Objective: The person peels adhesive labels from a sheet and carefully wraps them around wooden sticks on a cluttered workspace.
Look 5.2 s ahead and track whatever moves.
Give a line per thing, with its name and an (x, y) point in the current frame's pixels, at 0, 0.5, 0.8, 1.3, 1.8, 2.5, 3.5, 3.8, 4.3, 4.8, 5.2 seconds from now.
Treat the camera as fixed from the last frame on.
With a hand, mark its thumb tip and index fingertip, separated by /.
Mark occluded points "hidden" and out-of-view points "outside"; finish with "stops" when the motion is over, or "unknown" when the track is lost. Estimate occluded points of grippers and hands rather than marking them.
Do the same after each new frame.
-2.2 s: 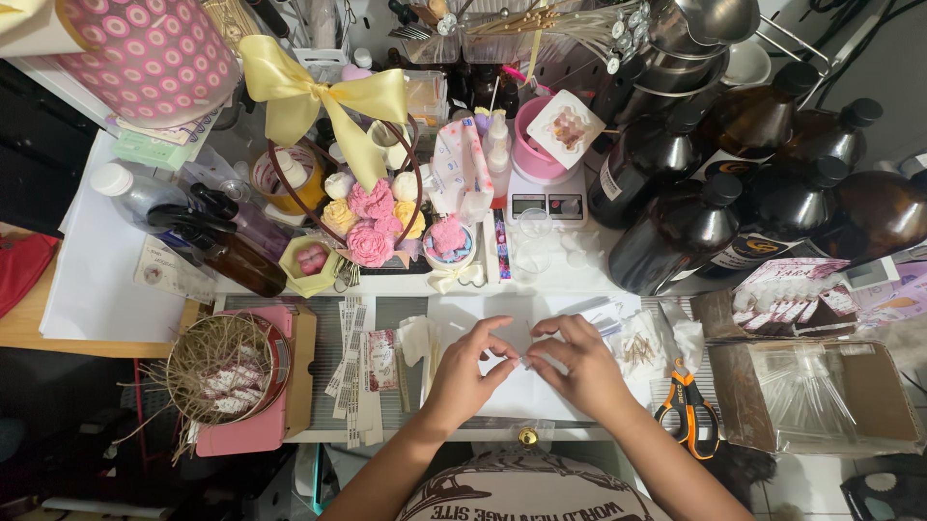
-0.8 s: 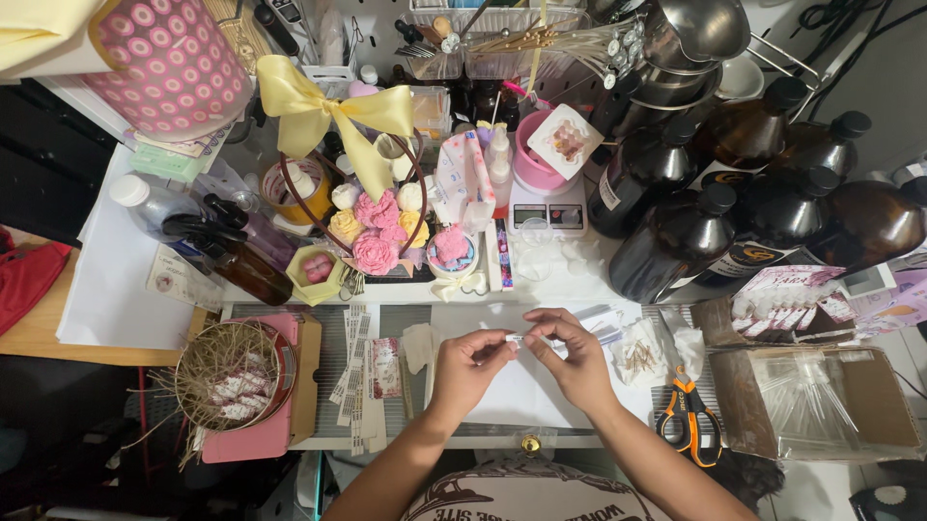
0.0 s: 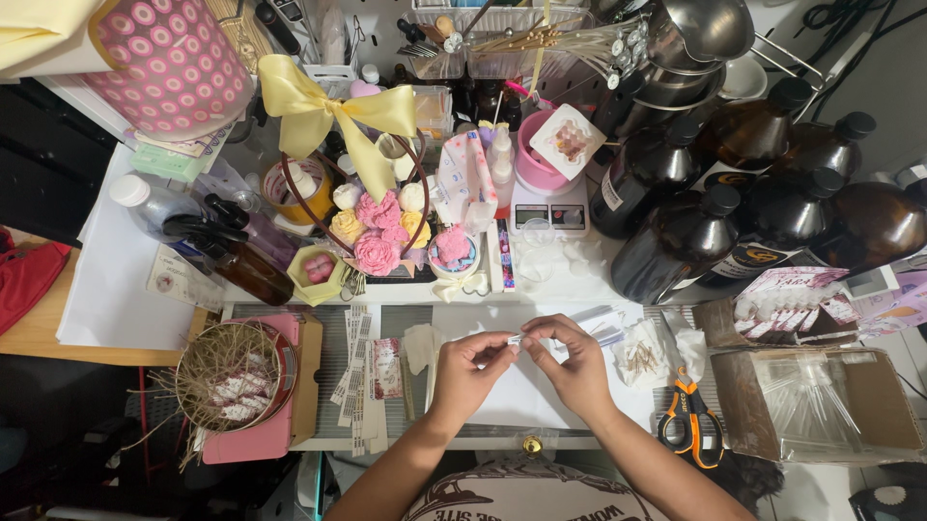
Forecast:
white tissue: (420, 346) (420, 346) (420, 346) (420, 346) (420, 346) (420, 346) (420, 346) (420, 346) (420, 346) (418, 335) (470, 331)
slim stick-like yellowish vial: (433, 381) (433, 381) (433, 381) (433, 381) (433, 381) (433, 381) (433, 381) (433, 381) (444, 367) (456, 353) (482, 337)
left hand: (514, 350)/(515, 338) (515, 350)/(515, 340) (515, 351)/(516, 339) (512, 351)/(513, 340) (513, 353)/(515, 340) (509, 355)/(510, 342) (416, 385)/(395, 384) (424, 379)/(412, 346) (376, 363)/(364, 358) (432, 355)/(424, 350) (454, 328)/(454, 312)
right hand: (526, 346)/(527, 342) (526, 348)/(528, 343) (526, 349)/(528, 344) (526, 350)/(527, 345) (525, 352)/(533, 350) (526, 343)/(539, 317) (500, 346)/(496, 331) (474, 377)/(466, 368) (449, 396)/(452, 376) (485, 370)/(483, 347) (501, 355)/(495, 346)

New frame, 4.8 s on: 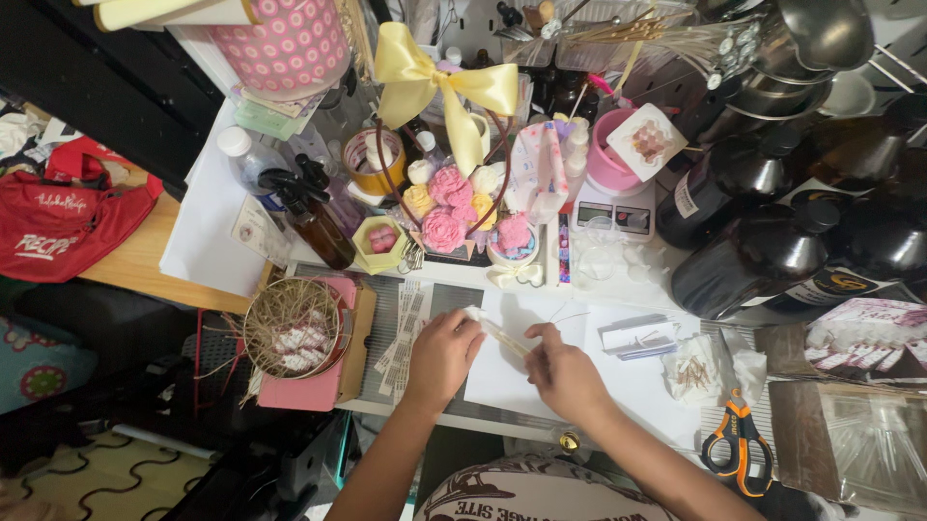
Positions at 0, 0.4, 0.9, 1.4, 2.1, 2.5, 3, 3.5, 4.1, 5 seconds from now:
white tissue: (472, 316) (523, 320) (533, 342) (551, 355) (563, 354) (558, 363) (548, 356) hidden hidden (485, 306)
slim stick-like yellowish vial: (507, 339) (535, 327) (545, 347) (555, 342) (569, 339) (587, 331) (570, 345) (563, 343) (586, 332) (494, 338)
left hand: (484, 336)/(478, 330) (509, 313)/(511, 298) (528, 340)/(544, 345) (559, 359)/(561, 344) (565, 364)/(562, 350) (558, 360)/(555, 361) (552, 365)/(543, 368) (543, 359)/(535, 358) (489, 324)/(498, 292) (431, 355)/(429, 319)
right hand: (533, 360)/(534, 337) (552, 348)/(547, 338) (546, 358)/(548, 350) (567, 343)/(558, 318) (576, 343)/(568, 333) (600, 329)/(598, 318) (591, 347)/(586, 327) (578, 347)/(583, 331) (587, 334)/(574, 334) (495, 351)/(485, 330)

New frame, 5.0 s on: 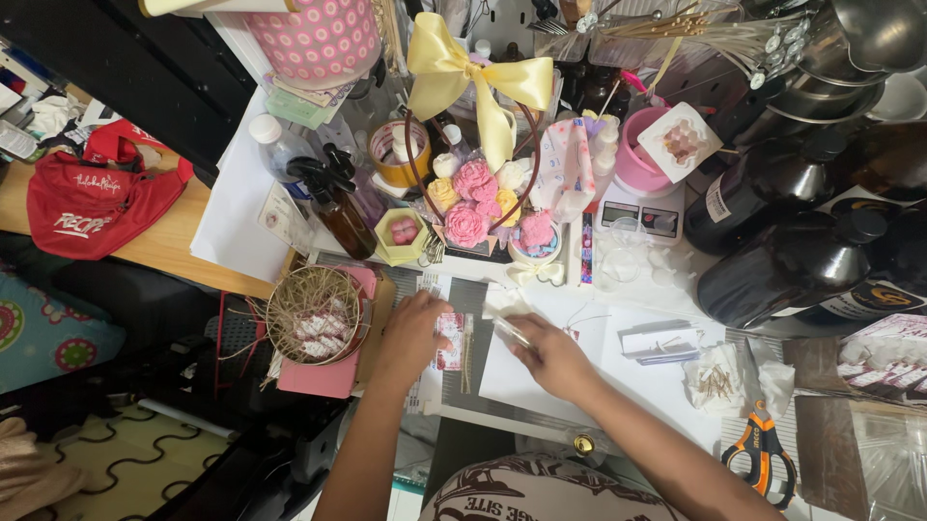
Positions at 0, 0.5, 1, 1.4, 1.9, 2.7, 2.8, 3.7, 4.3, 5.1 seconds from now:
slim stick-like yellowish vial: (513, 333) (535, 337) (539, 338) (589, 336) (656, 327) (610, 341) (611, 342) (613, 352) (601, 360) (597, 333)
pink printed adhesive label: (450, 340) (450, 340) (450, 335) (503, 319) (592, 328) (580, 313) (576, 310) (569, 311) (565, 344) (571, 330)
left hand: (448, 346)/(448, 310) (449, 340)/(449, 311) (450, 334)/(444, 310) (499, 312)/(482, 296) (563, 338)/(565, 322) (576, 347)/(587, 333) (575, 350)/(587, 334) (574, 361)/(587, 340) (573, 357)/(576, 343) (569, 348)/(571, 342)
right hand: (513, 347)/(504, 325) (526, 354)/(518, 337) (530, 355)/(522, 339) (557, 351)/(560, 324) (614, 331)/(620, 326) (591, 348)/(589, 347) (591, 350)/(589, 350) (591, 358)/(588, 351) (589, 363)/(586, 345) (580, 347)/(582, 336)

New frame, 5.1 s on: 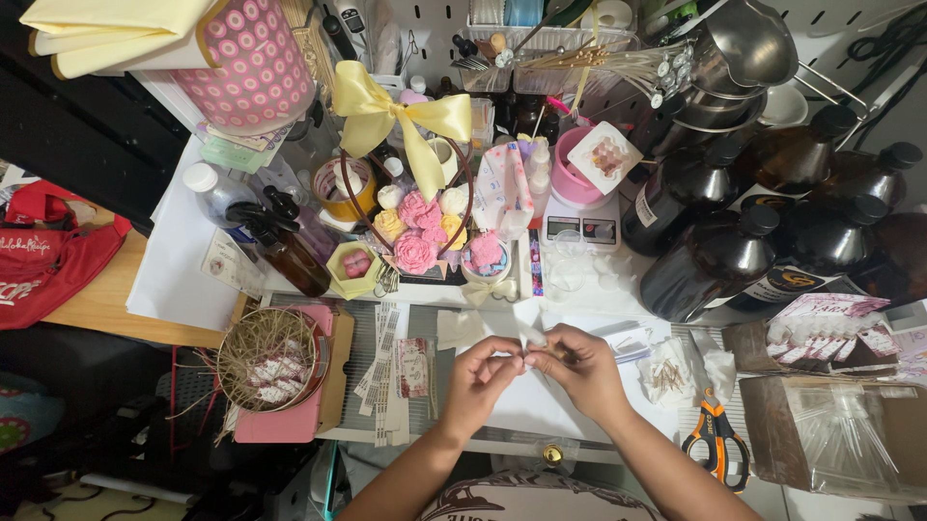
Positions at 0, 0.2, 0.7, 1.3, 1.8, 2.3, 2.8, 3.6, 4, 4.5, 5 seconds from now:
slim stick-like yellowish vial: (545, 344) (541, 349) (548, 344) (549, 351) (558, 356) (567, 342) (572, 336) (577, 333) (552, 365) (495, 328) (529, 347)
pink printed adhesive label: (521, 344) (515, 346) (515, 335) (509, 343) (524, 342) (527, 349) (530, 353) (524, 352) (549, 364) (565, 352) (554, 355)
left hand: (520, 362)/(521, 356) (518, 360)/(515, 358) (518, 358)/(518, 357) (517, 358)/(515, 361) (529, 361)/(506, 348) (522, 358)/(519, 344) (521, 361)/(517, 361) (511, 360)/(487, 367) (545, 381)/(537, 348) (487, 346)/(493, 347) (495, 349)/(547, 345)
right hand: (531, 360)/(532, 349) (528, 365)/(535, 353) (531, 359)/(537, 356) (538, 360)/(526, 342) (538, 361)/(533, 337) (538, 361)/(538, 346) (539, 360)/(548, 359) (545, 357)/(552, 354) (536, 381)/(544, 360) (575, 351)/(581, 342) (557, 331)/(552, 299)

